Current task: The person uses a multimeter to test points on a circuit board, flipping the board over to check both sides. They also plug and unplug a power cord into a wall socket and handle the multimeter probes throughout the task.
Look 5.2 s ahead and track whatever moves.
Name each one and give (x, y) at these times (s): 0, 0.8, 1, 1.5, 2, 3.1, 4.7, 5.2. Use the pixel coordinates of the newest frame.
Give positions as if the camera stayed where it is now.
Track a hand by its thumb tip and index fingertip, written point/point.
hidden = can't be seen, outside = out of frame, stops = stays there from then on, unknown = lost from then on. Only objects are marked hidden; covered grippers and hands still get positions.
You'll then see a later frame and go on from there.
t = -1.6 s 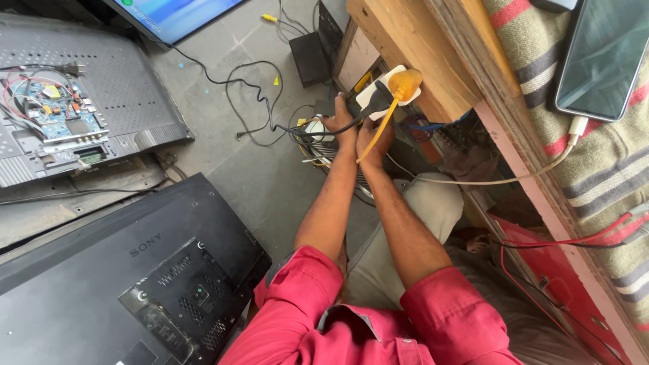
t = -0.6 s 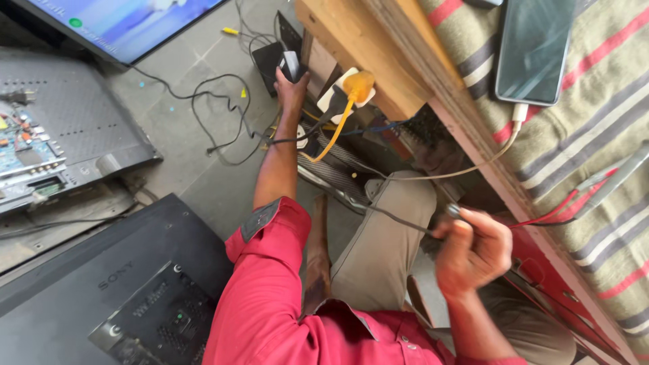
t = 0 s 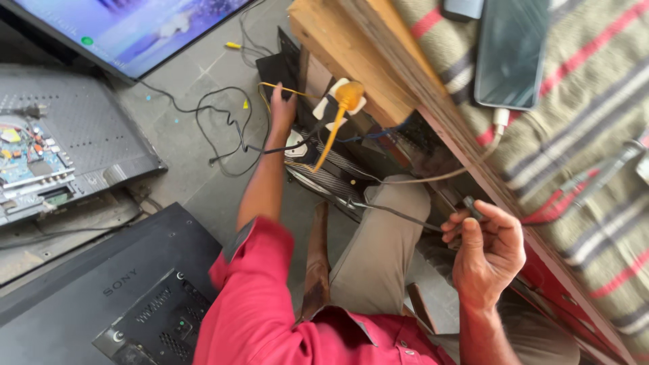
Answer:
grey power cord: (401, 215) (621, 318) (583, 281) (557, 251) (570, 254) (563, 230) hidden (631, 240)
left hand: (301, 80)/(279, 62) outside outside (640, 243)/outside (639, 238)/outside outside unknown
right hand: (472, 222)/(483, 209) outside outside outside outside outside unknown

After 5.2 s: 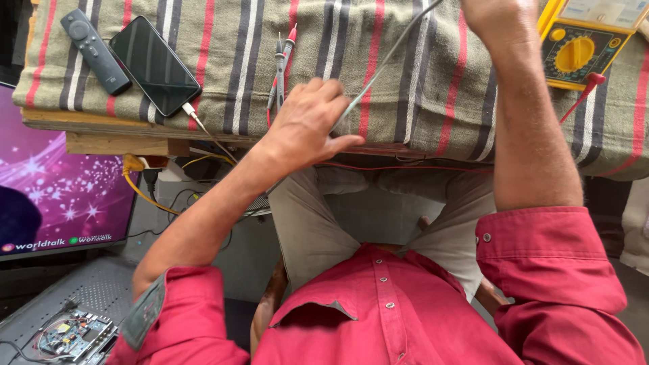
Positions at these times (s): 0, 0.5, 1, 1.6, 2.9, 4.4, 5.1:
grey power cord: (375, 73) (369, 79) (336, 92) (275, 177) (182, 259) (260, 320) (248, 339)
left hand: (356, 137)/(344, 102) (339, 125)/(330, 125) (269, 178)/(268, 158) (51, 284)/(72, 257) (94, 194)/(114, 215) (105, 306)/(122, 260) (154, 273)/(143, 238)
right hand: (488, 8)/outside (489, 20)/outside (439, 63)/(423, 53) (440, 118)/(420, 109) (236, 305)/(225, 290) (278, 290)/(301, 295) (183, 261)/(168, 245)

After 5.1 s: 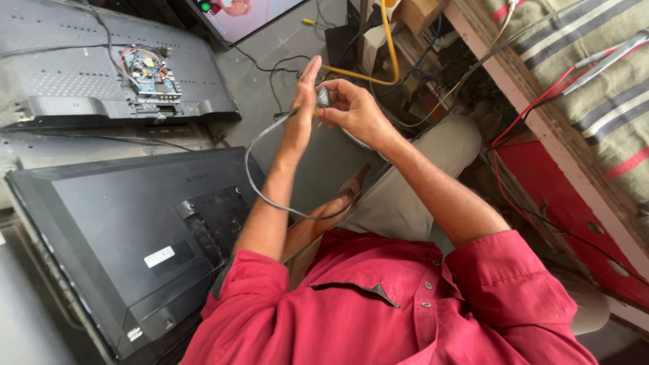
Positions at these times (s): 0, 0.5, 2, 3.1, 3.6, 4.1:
grey power cord: (304, 215) (412, 116) (539, 64) (539, 59) (563, 63) (563, 63)
yellow plug with yellow cable: (387, 4) (387, 4) outside outside hidden hidden
left hand: (307, 96)/(316, 61) (343, 64)/(347, 44) (374, 6)/outside (374, 11)/outside (387, 9)/outside (534, 29)/outside
right hand: (323, 110)/(323, 86) (352, 62)/(357, 33) outside outside unknown

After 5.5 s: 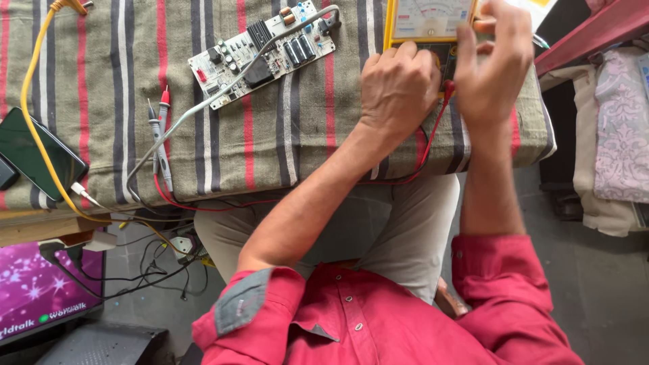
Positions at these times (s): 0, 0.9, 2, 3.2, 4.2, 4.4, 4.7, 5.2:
yellow analog multimeter: (430, 28) (428, 27) (418, 36) (424, 19) stops
red-tipped multimeter probe: (161, 127) (161, 127) (161, 127) (161, 127) (51, 176) (76, 139) (165, 159) (263, 162)
black-tipped multimeter probe: (160, 147) (160, 147) (160, 147) (160, 147) (5, 175) (29, 135) (121, 122) (173, 133)
left hand: (434, 64)/(420, 72) (388, 79)/(377, 42) (380, 68)/(374, 35) (294, 248)/(291, 210) outside outside outside/(69, 186) (147, 209)/(121, 143)
right hand: (461, 34)/(474, 18) (419, 76)/(424, 66) (421, 80)/(426, 68) (417, 128)/(390, 141) (475, 137)/(457, 149) (446, 162)/(461, 173) (358, 171)/(364, 134) (232, 146)/(211, 119)

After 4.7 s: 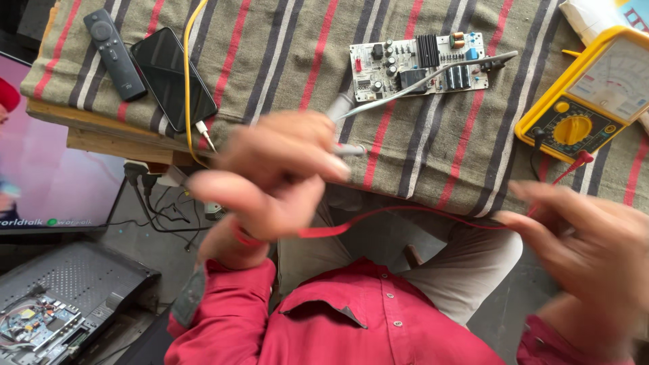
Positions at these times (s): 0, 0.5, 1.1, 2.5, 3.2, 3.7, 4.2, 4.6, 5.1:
circuit board with white top and green underside: (419, 67) (419, 67) (419, 67) (419, 67) (428, 72) (420, 105) (424, 113) stops
red-tipped multimeter probe: (343, 150) (400, 177) (470, 57) (433, 138) (522, 125) (491, 171) (402, 188) (394, 191) (396, 187)
black-tipped multimeter probe: (338, 108) (367, 132) (304, 31) (335, 66) (323, 79) (324, 137) (331, 149) (299, 144) (297, 147)
left hand: (201, 196)/(330, 167) (385, 211)/(395, 148) (323, 28)/(334, 16) (356, 59)/(346, 51) (345, 61)/(346, 59) (332, 137)/(340, 125) (335, 148)/(346, 130) (314, 127)/(325, 108) (310, 142)/(325, 120)
right hand: (496, 221)/(512, 190) (388, 155)/(392, 128) (420, 34)/(420, 9) (424, 121)/(425, 104) (507, 115)/(532, 94) (476, 155)/(499, 125) (384, 165)/(392, 161) (374, 164)/(379, 159) (377, 164)/(381, 159)

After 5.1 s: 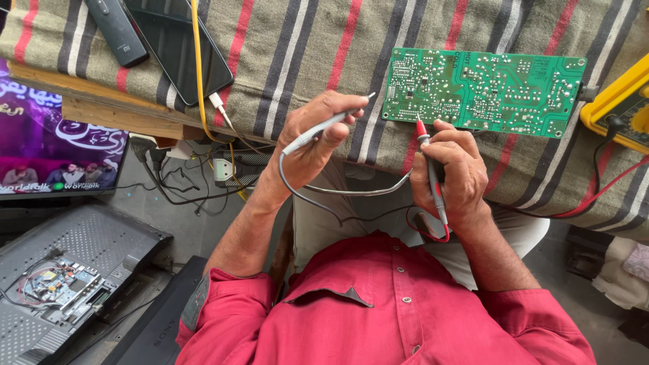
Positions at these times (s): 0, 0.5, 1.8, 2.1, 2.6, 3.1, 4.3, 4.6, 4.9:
red-tipped multimeter probe: (432, 172) (432, 175) (451, 182) (451, 184) (451, 181) (449, 182) stops
black-tipped multimeter probe: (324, 126) (340, 137) stops
left hand: (350, 129)/(365, 99) (376, 132)/(372, 114) stops
right hand: (419, 150)/(426, 147) (419, 148)/(427, 147) (445, 152)/(453, 156) (445, 152)/(455, 154) (444, 152)/(454, 154) (444, 150)/(453, 155) (443, 152)/(450, 156) stops

